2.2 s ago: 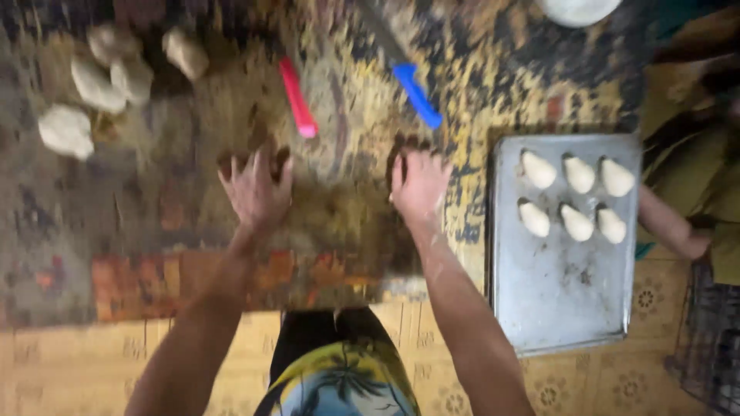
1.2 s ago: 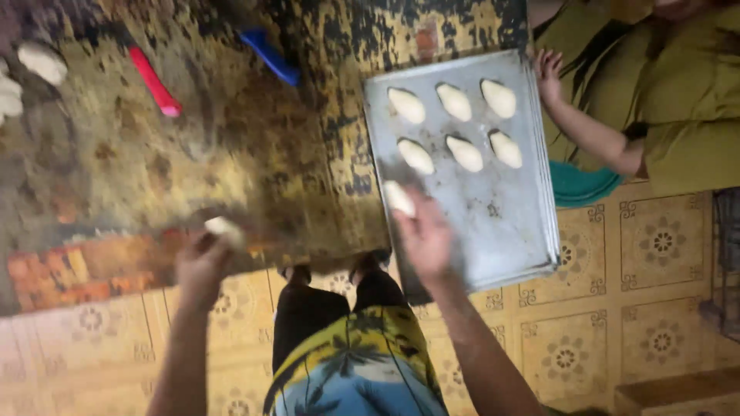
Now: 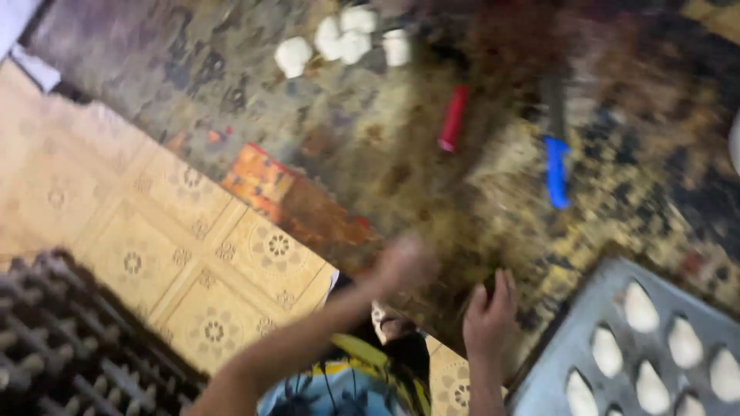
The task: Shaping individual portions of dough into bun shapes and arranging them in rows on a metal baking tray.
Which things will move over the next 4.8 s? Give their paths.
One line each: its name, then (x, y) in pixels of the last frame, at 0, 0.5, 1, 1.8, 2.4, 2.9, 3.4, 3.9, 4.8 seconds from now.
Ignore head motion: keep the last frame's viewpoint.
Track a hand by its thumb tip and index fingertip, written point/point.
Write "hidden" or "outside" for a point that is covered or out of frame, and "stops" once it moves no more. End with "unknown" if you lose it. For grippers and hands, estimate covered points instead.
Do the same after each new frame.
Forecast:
pale dough piece: (328, 38) (336, 45) (385, 232) hidden hidden hidden hidden hidden hidden
left hand: (431, 260)/(436, 258) (316, 35)/outside (363, 256)/(369, 237) (388, 211)/(388, 187) (390, 193)/(384, 178) (373, 192)/(372, 179) (369, 182)/(366, 171) (397, 172)/(394, 155) (413, 168)/(410, 157)
right hand: (491, 286)/(507, 272) (447, 225)/(470, 211) (377, 242)/(383, 225) (494, 274)/(509, 263) (485, 251)/(489, 247) (492, 266)/(492, 264) (508, 269)/(512, 268) (504, 239)/(510, 238) (507, 217)/(513, 216)

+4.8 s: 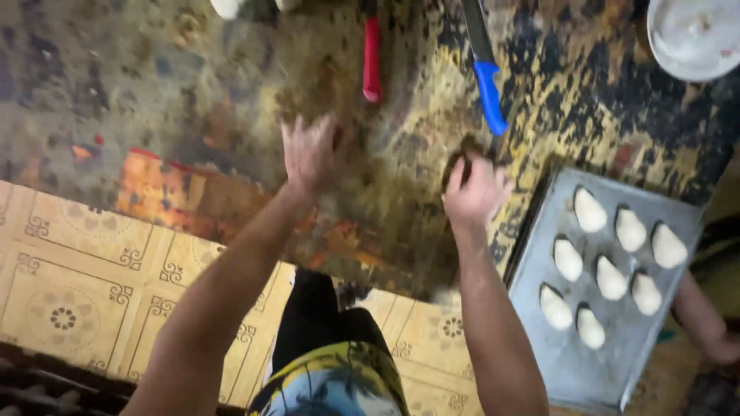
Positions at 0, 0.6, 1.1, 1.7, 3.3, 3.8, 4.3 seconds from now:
pale dough piece: (227, 6) (227, 6) (227, 6) hidden outside hidden hidden
pale dough piece: outside outside outside hidden outside (316, 247) hidden
left hand: (346, 133)/(340, 121) (354, 131)/(346, 110) (364, 152)/(355, 123) (466, 318)/(458, 293) outside (311, 252)/(321, 223) (326, 192)/(310, 165)
right hand: (459, 162)/(465, 159) (464, 157)/(469, 162) (474, 175)/(480, 175) (664, 369)/(682, 362) unknown

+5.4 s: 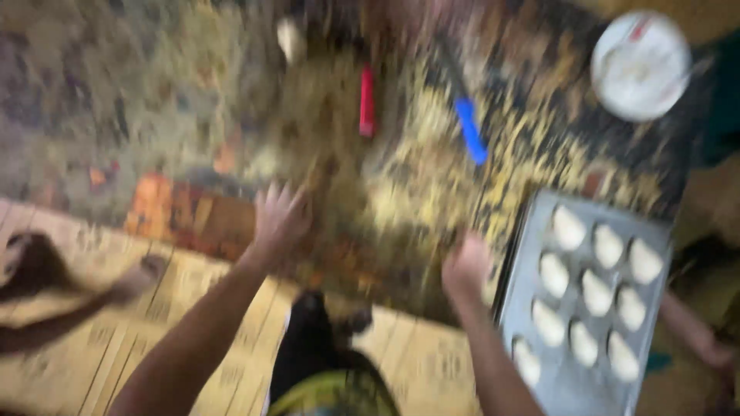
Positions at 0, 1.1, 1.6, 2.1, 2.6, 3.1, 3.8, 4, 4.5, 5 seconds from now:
pale dough piece: hidden hidden hidden hidden hidden hidden hidden hidden (327, 206) (573, 397)
pale dough piece: hidden hidden hidden hidden hidden hidden hidden hidden (507, 279) outside
left hand: (316, 192)/(313, 179) (328, 148)/(322, 129) (352, 171)/(358, 155) (343, 188)/(342, 159) (345, 168)/(344, 145) (356, 159)/(356, 139) (368, 165)/(356, 151) (369, 151)/(360, 141) (340, 230)/(335, 221) (575, 411)/(566, 380)

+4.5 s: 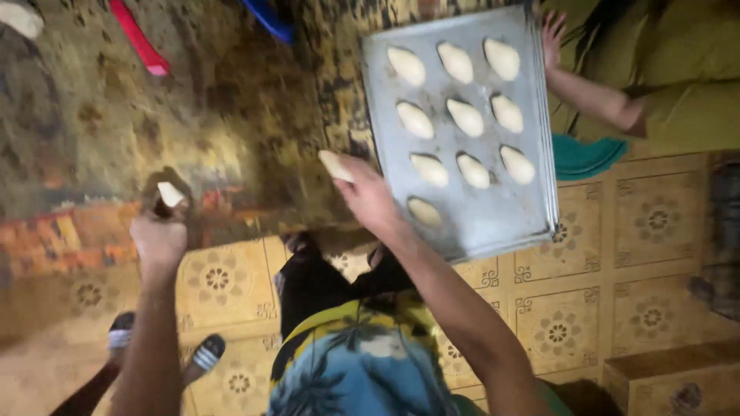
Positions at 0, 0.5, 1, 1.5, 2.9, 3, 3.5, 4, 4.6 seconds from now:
pale dough piece: (170, 194) (429, 231) (525, 212) hidden hidden (509, 214) stops
pale dough piece: (336, 166) (479, 219) hidden hidden hidden hidden (464, 228) stops
red-handled knife: (135, 32) (135, 32) (135, 32) (135, 32) (380, 164) (413, 129) (405, 96) (410, 84) (455, 91)
left hand: (190, 208)/(183, 203) (458, 247)/(440, 225) (480, 230)/(486, 223) (354, 237)/(353, 230) (191, 154)/(164, 138) (231, 138)/(193, 120) (373, 68)/(374, 50) (381, 69)/(379, 51) (426, 73)/(426, 51)
right hand: (339, 183)/(340, 162) (493, 250)/(509, 223) (537, 240)/(538, 211) (391, 209)/(388, 200) (358, 155)/(360, 136) (401, 136)/(405, 110) (394, 95)/(390, 64) (402, 83)/(395, 54) (449, 91)/(444, 62)

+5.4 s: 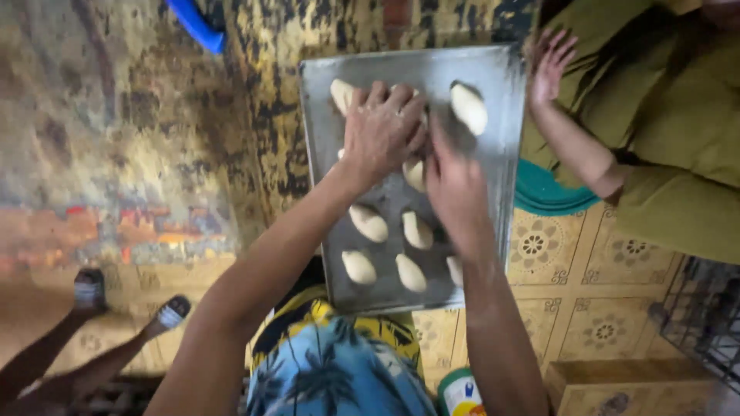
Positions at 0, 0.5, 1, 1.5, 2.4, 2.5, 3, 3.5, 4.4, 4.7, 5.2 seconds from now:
red-handled knife: (432, 156) (502, 155) (500, 181) (320, 219) (382, 248) (392, 226) (422, 252) (478, 220) (504, 273) (360, 279) (323, 274)
left hand: (422, 130)/(422, 104) (464, 124)/(469, 102) (474, 125)/(479, 103) (328, 181)/(328, 162) (367, 188)/(364, 169) (381, 189)/(381, 171) (413, 191)/(414, 173) (450, 196)/(457, 175) (457, 201)/(467, 178) (342, 235)/(344, 219) (346, 247)/(348, 230)
right hand: (433, 162)/(431, 125) (486, 168)/(484, 134) (494, 174)/(496, 140) (344, 220)/(340, 185) (395, 244)/(391, 207) (404, 231)/(402, 193) (423, 236)/(423, 201) (464, 222)/(465, 193) (482, 275)/(487, 245) (371, 285)/(370, 256) (352, 278)/(350, 244)

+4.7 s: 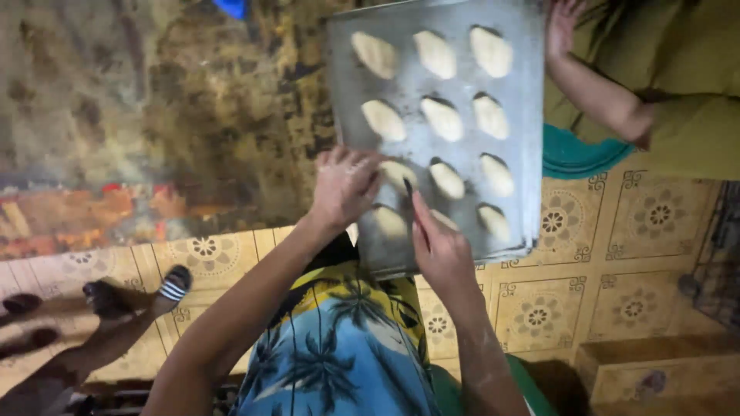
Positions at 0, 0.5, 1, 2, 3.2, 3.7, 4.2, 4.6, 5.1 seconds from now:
red-handled knife: (413, 203) (397, 190) (458, 228) (525, 219) (512, 253) (396, 278) (393, 253) (403, 260) (464, 293)
left hand: (383, 178)/(385, 160) (388, 189)/(389, 172) (417, 193)/(418, 174) (482, 195)/(489, 175) (446, 207)/(457, 190) (376, 249)/(377, 224) (384, 248)/(386, 237) (395, 246)/(395, 231) (435, 246)/(439, 235)
right hand: (417, 224)/(414, 194) (399, 216)/(394, 182) (442, 240)/(437, 214) (516, 229)/(512, 201) (461, 288)/(461, 265) (392, 293)/(392, 265) (396, 271)/(388, 242) (405, 271)/(400, 242) (462, 310)/(459, 285)

